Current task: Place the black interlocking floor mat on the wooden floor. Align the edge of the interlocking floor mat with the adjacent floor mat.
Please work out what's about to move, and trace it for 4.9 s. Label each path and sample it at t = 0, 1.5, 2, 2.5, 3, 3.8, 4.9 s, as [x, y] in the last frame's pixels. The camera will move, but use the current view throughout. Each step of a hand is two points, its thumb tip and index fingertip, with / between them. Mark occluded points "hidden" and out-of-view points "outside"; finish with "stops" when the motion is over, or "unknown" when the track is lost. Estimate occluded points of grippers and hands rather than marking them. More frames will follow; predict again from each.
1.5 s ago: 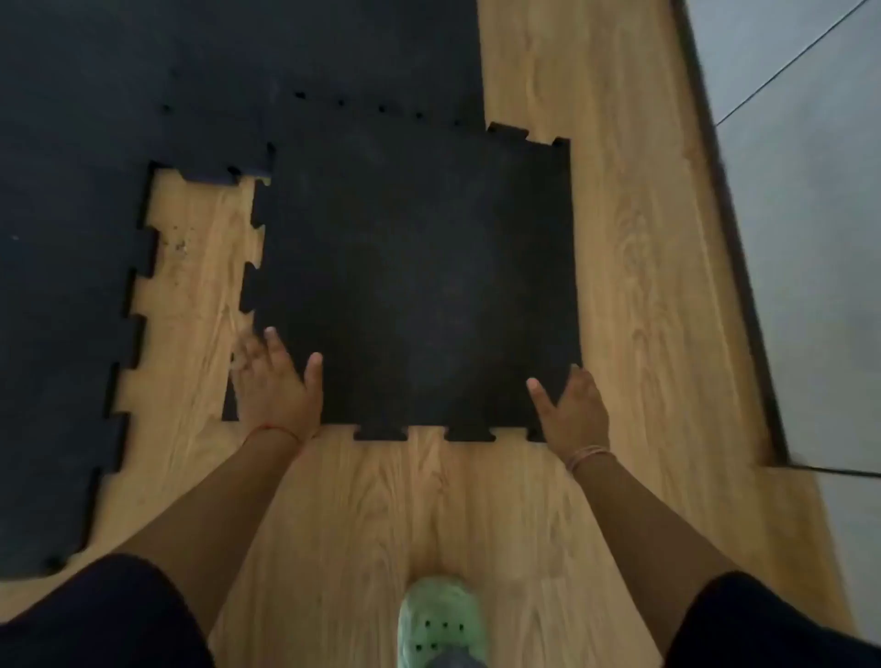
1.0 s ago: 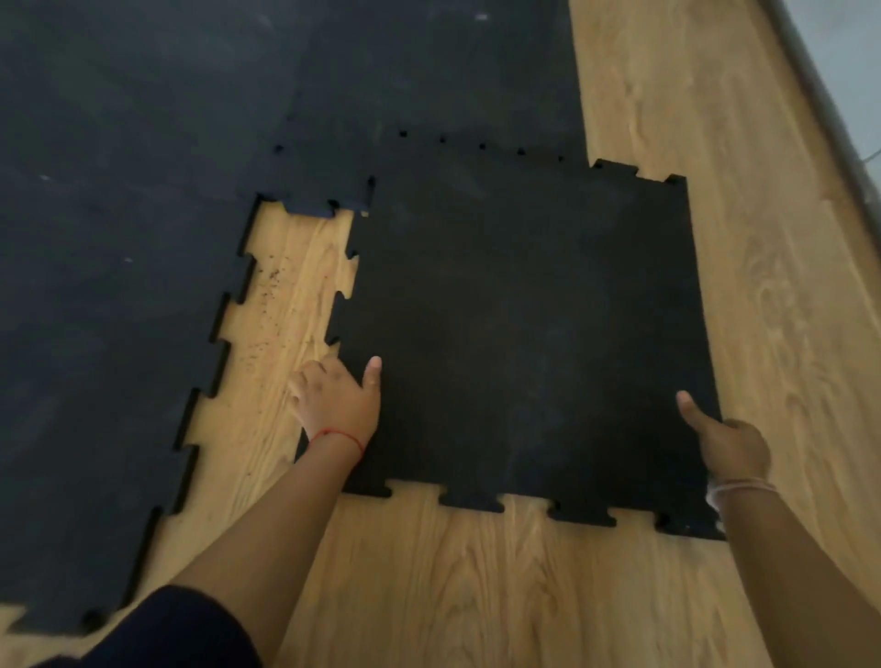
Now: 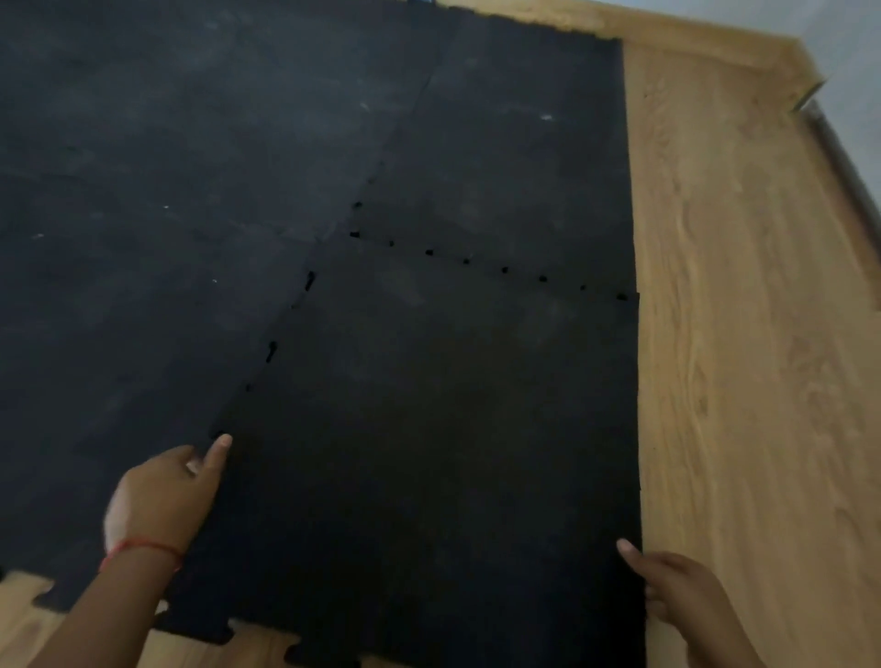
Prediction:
black interlocking floor mat tile: [440, 455] [438, 444] [421, 442] [437, 441] [442, 433] [447, 424] [409, 431]
left hand: [224, 435]/[209, 481] [191, 588]/[192, 620] [136, 579]/[133, 605] [260, 401]/[199, 389] [312, 393]/[250, 348] [309, 392]/[268, 353] [175, 577]/[150, 599]
right hand: [611, 542]/[621, 572] [293, 429]/[329, 362] [282, 437]/[317, 367] [528, 383]/[602, 364] [567, 392]/[628, 371] [586, 389]/[630, 375] [229, 451]/[230, 395]

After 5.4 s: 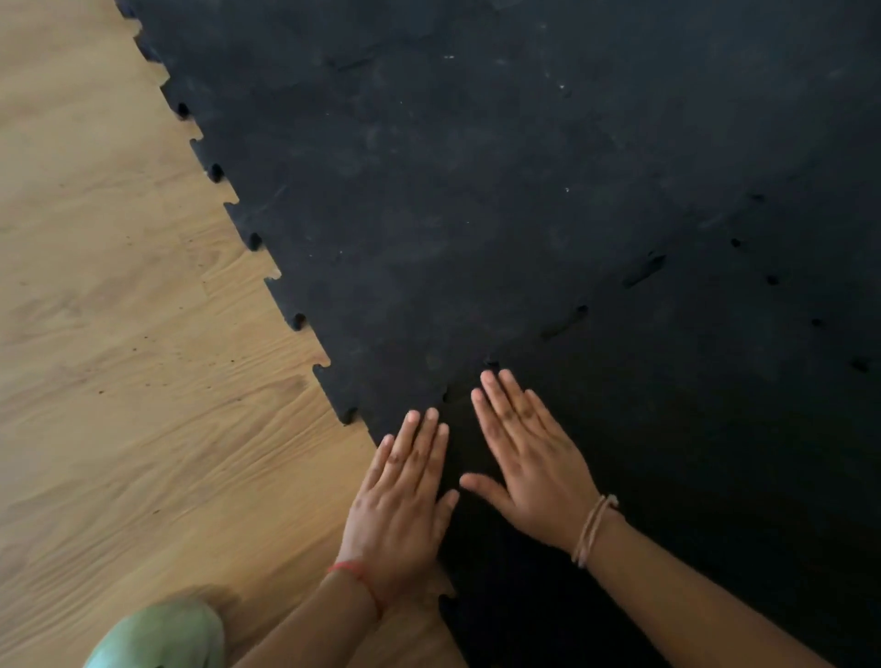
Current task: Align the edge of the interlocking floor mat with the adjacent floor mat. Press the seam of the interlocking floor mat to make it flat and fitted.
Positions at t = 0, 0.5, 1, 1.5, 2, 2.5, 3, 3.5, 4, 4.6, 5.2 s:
black interlocking floor mat tile: [709, 507] [715, 516] [686, 505] [710, 470] [717, 450] [719, 460] [707, 476] [722, 468] [713, 463] [703, 469] [710, 458]
left hand: [456, 479]/[435, 428] [457, 489]/[444, 424] [514, 457]/[495, 414] [605, 364]/[604, 303] [627, 330]/[611, 291] [705, 273]/[718, 232] [705, 287]/[713, 238] [747, 367]/[767, 305] [738, 359]/[745, 257] [737, 332]/[731, 257] [672, 330]/[668, 268]
right hand: [460, 467]/[482, 389] [479, 471]/[490, 367] [552, 430]/[570, 322] [584, 379]/[597, 295] [654, 293]/[673, 253] [712, 293]/[789, 284] [716, 296]/[775, 283] [749, 385]/[839, 361] [748, 388]/outside [745, 394]/outside [708, 360]/[716, 247]

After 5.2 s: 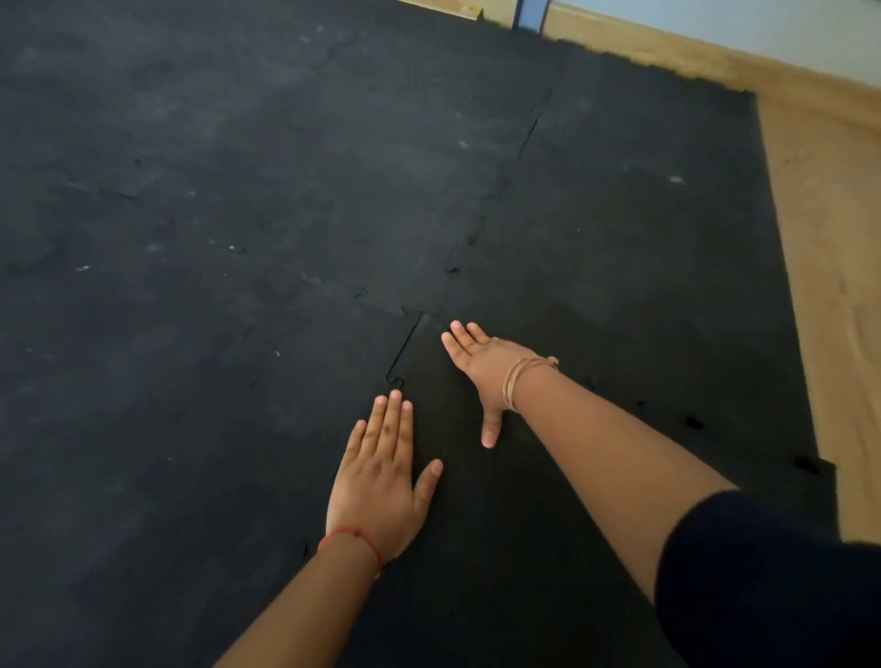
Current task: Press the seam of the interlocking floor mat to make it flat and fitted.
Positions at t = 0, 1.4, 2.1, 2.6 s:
black interlocking floor mat tile: [534, 558] [529, 538] [563, 545] [538, 551]
left hand: [435, 450]/[400, 391] [639, 447]/[620, 387] [689, 465]/[662, 399] [678, 466]/[655, 399]
right hand: [489, 443]/[443, 329] [655, 476]/[709, 427] [727, 483]/[825, 465] [713, 477]/[797, 456]

